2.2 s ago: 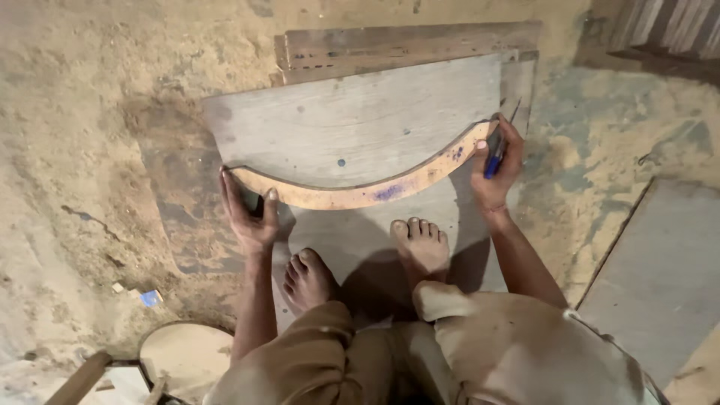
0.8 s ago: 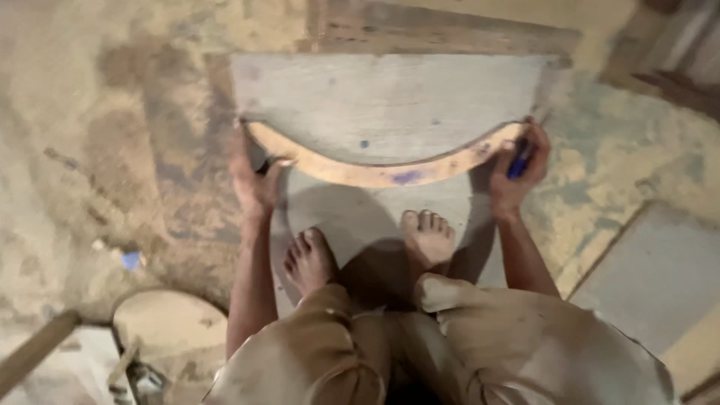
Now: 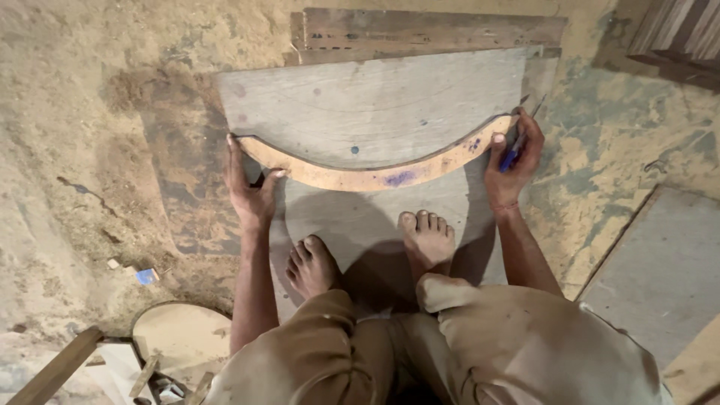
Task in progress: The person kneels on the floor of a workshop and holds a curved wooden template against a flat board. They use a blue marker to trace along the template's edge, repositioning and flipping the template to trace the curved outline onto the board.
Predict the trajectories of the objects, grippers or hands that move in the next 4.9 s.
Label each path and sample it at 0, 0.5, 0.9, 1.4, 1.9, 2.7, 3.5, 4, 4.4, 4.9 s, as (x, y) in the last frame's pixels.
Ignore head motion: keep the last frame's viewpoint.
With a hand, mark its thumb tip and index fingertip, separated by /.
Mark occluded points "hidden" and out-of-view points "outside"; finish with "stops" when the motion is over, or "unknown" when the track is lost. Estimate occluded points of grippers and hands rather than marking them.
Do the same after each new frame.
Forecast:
blue marker pen: (516, 146) (515, 143) (515, 144) (518, 143) (518, 144) (520, 144) (517, 142) (512, 143) (348, 122) (253, 114)
left hand: (289, 172)/(229, 141) (288, 167)/(231, 136) (288, 167)/(232, 135) (289, 166)/(231, 138) (289, 167)/(233, 138) (291, 165)/(235, 135) (372, 209)/(358, 181) (411, 224)/(396, 179) (411, 217)/(394, 174) (392, 206)/(388, 178)
right hand: (499, 135)/(524, 117) (498, 133)/(522, 113) (497, 135)/(524, 115) (497, 134)/(524, 113) (497, 135)/(524, 115) (500, 136)/(529, 114) (496, 136)/(525, 116) (499, 134)/(526, 115) (327, 130)/(322, 121) (245, 126)/(241, 124)

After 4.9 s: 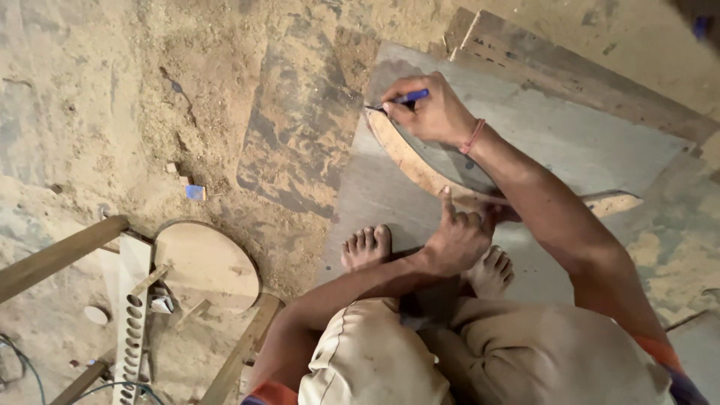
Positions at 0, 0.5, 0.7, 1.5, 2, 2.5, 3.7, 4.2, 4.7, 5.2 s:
curved wooden template: (467, 198) (470, 201) (472, 204) (479, 207) (481, 203) (493, 206) (487, 196) (476, 203) (482, 207) (487, 206)
blue marker pen: (403, 99) (490, 190) (551, 204) (714, 195) (559, 256) (558, 251) (363, 160) (522, 264) (659, 234) (653, 259)
left hand: (478, 234)/(486, 207) (473, 246)/(482, 210) (482, 252)/(488, 208) (484, 252)/(495, 209) (481, 211)/(482, 200) (480, 200)/(504, 211) (502, 188)/(497, 183) (489, 203)/(504, 211) (482, 194)/(502, 208) (476, 187)/(508, 206)
right hand: (390, 107)/(386, 103) (474, 192)/(472, 186) (535, 209)/(533, 204) (677, 207)/(674, 205) (549, 246)/(554, 232) (548, 241)/(555, 226) (366, 152)/(365, 135) (512, 260)/(517, 244) (645, 222)/(637, 218) (660, 236)/(668, 221)

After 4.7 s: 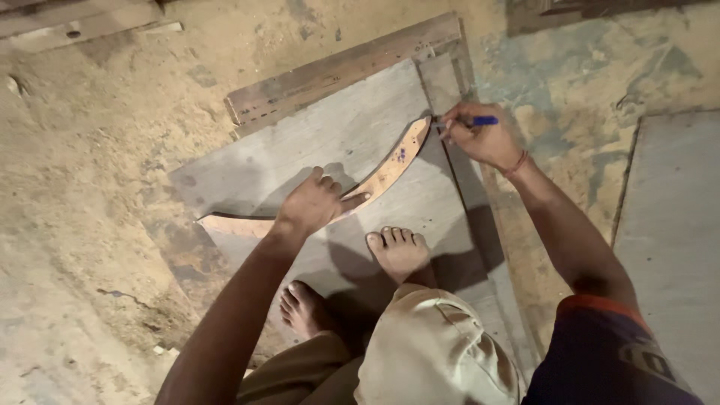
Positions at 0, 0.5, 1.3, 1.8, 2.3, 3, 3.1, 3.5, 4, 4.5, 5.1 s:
curved wooden template: (340, 209) (338, 207) (318, 220) (346, 196) (340, 202) (344, 227) (345, 227) (346, 229) (356, 220) (354, 223) (347, 228)
blue marker pen: (470, 120) (473, 145) (360, 260) (397, 292) (434, 226) (455, 160) (455, 161) (458, 162) (453, 163) (457, 167) (458, 165)
left hand: (334, 200)/(364, 194) (323, 199)/(362, 191) (273, 300)/(258, 277) (243, 208)/(199, 209) (239, 214)/(201, 210) (249, 238)/(213, 232) (250, 240)/(212, 233) (251, 245)/(216, 235) (257, 238)/(219, 231) (258, 241)/(219, 233) (250, 244)/(215, 235)
right hand: (452, 122)/(447, 123) (457, 126)/(454, 111) (341, 274)/(332, 264) (386, 305)/(374, 292) (415, 214)/(409, 201) (431, 153)/(445, 130) (432, 153)/(446, 130) (434, 156)/(448, 137) (429, 158)/(441, 136) (434, 156)/(448, 136) (434, 157)/(448, 139)

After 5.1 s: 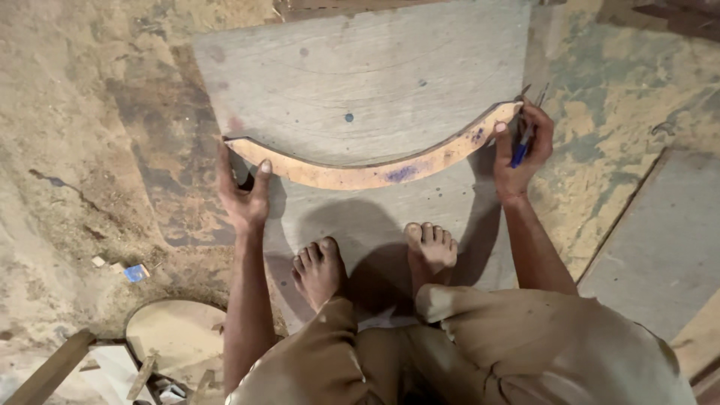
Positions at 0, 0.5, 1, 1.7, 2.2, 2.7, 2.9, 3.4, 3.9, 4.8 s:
blue marker pen: (525, 139) (526, 137) (522, 140) (524, 137) (463, 146) (246, 108) (256, 115) (367, 152) (496, 92) (557, 118)
left hand: (266, 163)/(222, 141) (268, 163)/(223, 142) (267, 162)/(223, 143) (412, 221)/(402, 178) (410, 226)/(402, 176) (409, 221)/(402, 174) (409, 222)/(405, 176) (415, 229)/(403, 182) (412, 233)/(399, 178) (382, 202)/(394, 169)
right hand: (502, 124)/(525, 108) (502, 122)/(523, 106) (502, 123)/(524, 107) (500, 125)/(525, 107) (433, 128)/(429, 110) (235, 126)/(234, 123) (247, 128)/(245, 128) (352, 162)/(351, 159) (484, 109)/(478, 108) (521, 114)/(519, 105)

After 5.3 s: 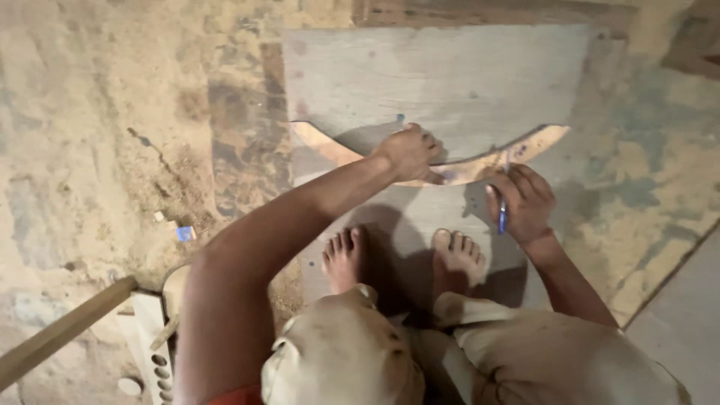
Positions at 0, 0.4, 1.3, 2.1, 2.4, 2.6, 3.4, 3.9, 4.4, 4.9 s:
curved wooden template: (425, 174) (433, 172) (423, 175) (416, 179) (419, 178) (423, 178) (412, 199) (413, 206) (416, 203) (417, 200)
blue marker pen: (503, 202) (393, 245) (378, 234) (586, 168) (566, 176) (524, 205) (555, 190) stops
left hand: (434, 184)/(434, 158) (463, 184)/(442, 163) (458, 186)/(436, 171) (420, 166)/(448, 178) (422, 169)/(450, 177) (431, 174)/(453, 169) (320, 166)/(286, 139) (325, 181)/(289, 155) (327, 177)/(291, 152) (328, 173)/(294, 148)
right hand: (493, 186)/(497, 176) (388, 232)/(379, 217) (372, 227)/(371, 209) (574, 150)/(575, 141) (557, 159)/(557, 148) (523, 189)/(525, 180) (538, 172)/(565, 156) (540, 178)/(563, 164) (541, 178)/(563, 160) (539, 173)/(562, 157)

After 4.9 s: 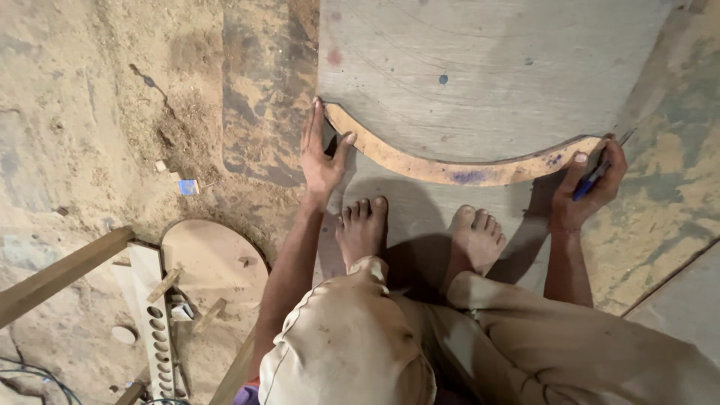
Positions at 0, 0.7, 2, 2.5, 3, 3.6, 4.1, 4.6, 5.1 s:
curved wooden template: (447, 173) (443, 176) (442, 175) (443, 173) (445, 172) (445, 177) (432, 177) (438, 178) (440, 175)
blue marker pen: (594, 177) (593, 179) (593, 180) (570, 184) (353, 69) (420, 140) (555, 145) (635, 113) (555, 211)
left hand: (352, 135)/(318, 103) (350, 138)/(313, 107) (435, 202)/(434, 168) (450, 218)/(456, 179) (457, 213)/(460, 188) (446, 226)/(445, 208) (442, 222)/(449, 180) (440, 222)/(449, 183) (428, 200)/(449, 175)
right hand: (582, 156)/(610, 141) (577, 162)/(610, 147) (574, 159)/(609, 146) (571, 153)/(577, 125) (332, 87)/(332, 83) (398, 147)/(397, 141) (542, 156)/(541, 154) (605, 134)/(605, 127) (544, 199)/(543, 177)

